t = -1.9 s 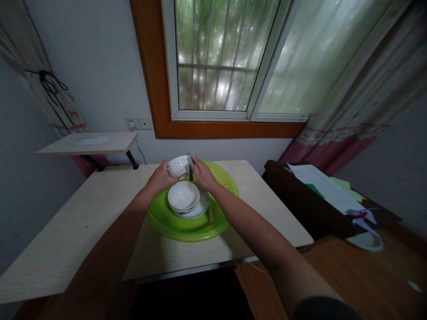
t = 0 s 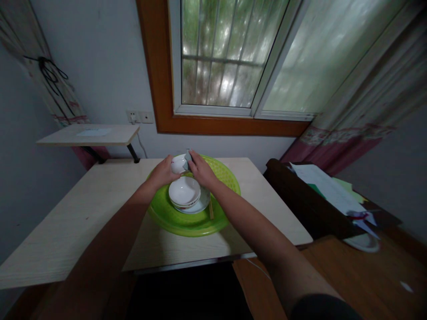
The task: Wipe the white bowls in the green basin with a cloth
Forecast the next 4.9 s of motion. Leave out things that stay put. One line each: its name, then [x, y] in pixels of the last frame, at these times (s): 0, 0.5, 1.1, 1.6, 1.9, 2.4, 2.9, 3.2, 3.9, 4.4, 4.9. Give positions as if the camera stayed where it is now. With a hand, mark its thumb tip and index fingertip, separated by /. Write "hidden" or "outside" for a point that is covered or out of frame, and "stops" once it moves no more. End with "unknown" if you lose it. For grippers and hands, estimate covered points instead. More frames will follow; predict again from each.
small white bowl: [179, 164] [178, 164] [179, 160] [176, 161] [176, 162] [181, 161] [179, 161] [177, 163] [180, 162] [177, 163] [174, 155]
left hand: [180, 174]/[176, 164] [179, 174]/[177, 165] [181, 170]/[173, 160] [181, 172]/[175, 162] [180, 173]/[176, 162] [182, 172]/[175, 161] [182, 172]/[175, 160] [181, 173]/[176, 162] [182, 173]/[175, 161] [180, 173]/[175, 163] [177, 165]/[168, 156]
right hand: [189, 162]/[187, 150] [180, 173]/[171, 164] [190, 160]/[188, 150] [179, 172]/[172, 162] [180, 170]/[174, 159] [191, 159]/[190, 151] [187, 163]/[187, 150] [179, 171]/[174, 161] [190, 160]/[188, 151] [178, 174]/[171, 164] [183, 166]/[177, 155]

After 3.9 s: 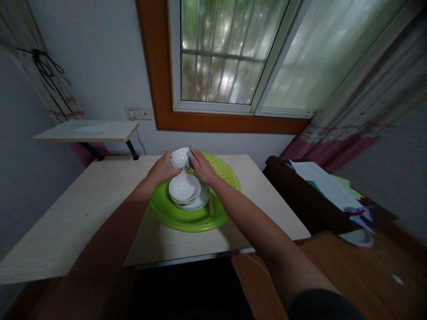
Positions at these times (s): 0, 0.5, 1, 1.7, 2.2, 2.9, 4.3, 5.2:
small white bowl: [180, 159] [177, 159] [174, 151] [173, 158] [176, 159] stops
gray-blue cloth: [190, 156] [180, 154] [182, 153] [179, 152] [183, 152] [183, 152] [185, 152] [179, 153]
left hand: [182, 169]/[175, 158] [180, 170]/[175, 159] [177, 162]/[167, 153] [178, 166]/[171, 156] [181, 168]/[174, 158] stops
right hand: [190, 156]/[187, 147] [178, 170]/[170, 160] [183, 162]/[177, 152] [178, 169]/[170, 160] [181, 164]/[175, 153] [181, 163]/[176, 152] [183, 162]/[178, 150] [178, 167]/[172, 156]

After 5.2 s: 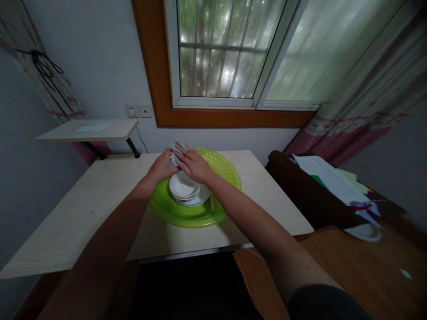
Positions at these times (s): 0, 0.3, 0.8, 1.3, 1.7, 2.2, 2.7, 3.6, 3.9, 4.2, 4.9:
small white bowl: [177, 156] [180, 154] [177, 156] [180, 152] [172, 147] [174, 153] [180, 155] [178, 156] [181, 154] [179, 156] [182, 156]
gray-blue cloth: [178, 150] [191, 152] [179, 151] [174, 155] [183, 151] [182, 147] [190, 149] [186, 148] [192, 154] [184, 150] [194, 156]
left hand: [181, 166]/[176, 155] [181, 165]/[174, 154] [180, 167]/[176, 155] [176, 164]/[173, 153] [176, 156]/[165, 149] [181, 163]/[172, 152] [182, 165]/[175, 154] stops
right hand: [178, 164]/[172, 153] [190, 152]/[188, 142] [179, 165]/[171, 154] [176, 168]/[169, 161] [185, 157]/[180, 143] [180, 162]/[174, 147] [189, 151]/[186, 140] [184, 156]/[180, 143] [192, 150]/[190, 142] [183, 159]/[177, 148] [195, 149]/[191, 145]

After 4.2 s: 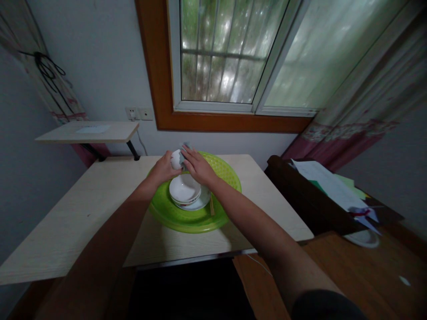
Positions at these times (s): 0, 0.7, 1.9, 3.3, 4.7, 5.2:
gray-blue cloth: [185, 154] [194, 160] [184, 153] [187, 152] [192, 155] [185, 155]
right hand: [183, 162]/[178, 152] [195, 152]/[191, 148] [183, 163]/[177, 153] [186, 159]/[181, 147] [192, 154]/[189, 145] [187, 160]/[182, 147]

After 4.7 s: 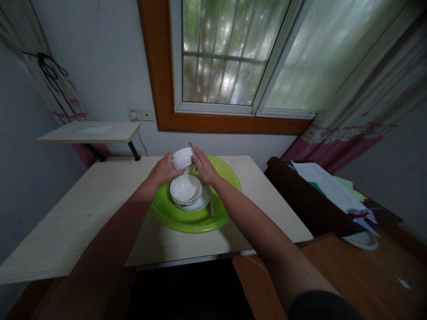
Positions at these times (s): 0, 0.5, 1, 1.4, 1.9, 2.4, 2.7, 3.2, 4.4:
gray-blue cloth: [193, 156] [186, 156] [189, 154] [194, 162] [186, 150] [196, 159] [194, 161] [184, 151] [199, 157]
right hand: [193, 155]/[190, 146] [188, 161]/[183, 148] [191, 158]/[186, 147] [194, 156]/[190, 146] [181, 168]/[174, 154] [196, 154]/[193, 145] [194, 155]/[191, 145] [179, 171]/[171, 159] [189, 161]/[194, 144]

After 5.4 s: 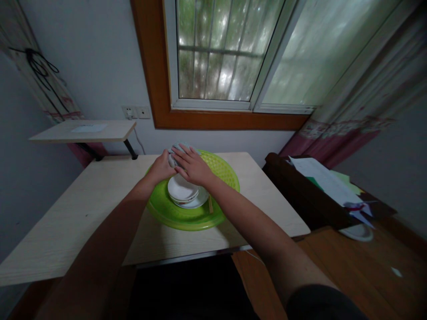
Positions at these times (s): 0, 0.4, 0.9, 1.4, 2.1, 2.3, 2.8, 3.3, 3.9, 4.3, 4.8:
gray-blue cloth: [180, 152] [191, 155] [183, 152] [187, 154] [181, 151] [188, 153] [191, 161] [187, 153] [189, 152] [190, 153] [183, 147]
right hand: [176, 169]/[169, 156] [191, 152]/[187, 143] [184, 161]/[175, 151] [188, 153]/[183, 145] [182, 160]/[173, 151] [189, 153]/[184, 143] [194, 151]/[190, 145] [187, 156]/[182, 144] [188, 154]/[185, 143] [190, 153]/[187, 142] [186, 156]/[178, 144]

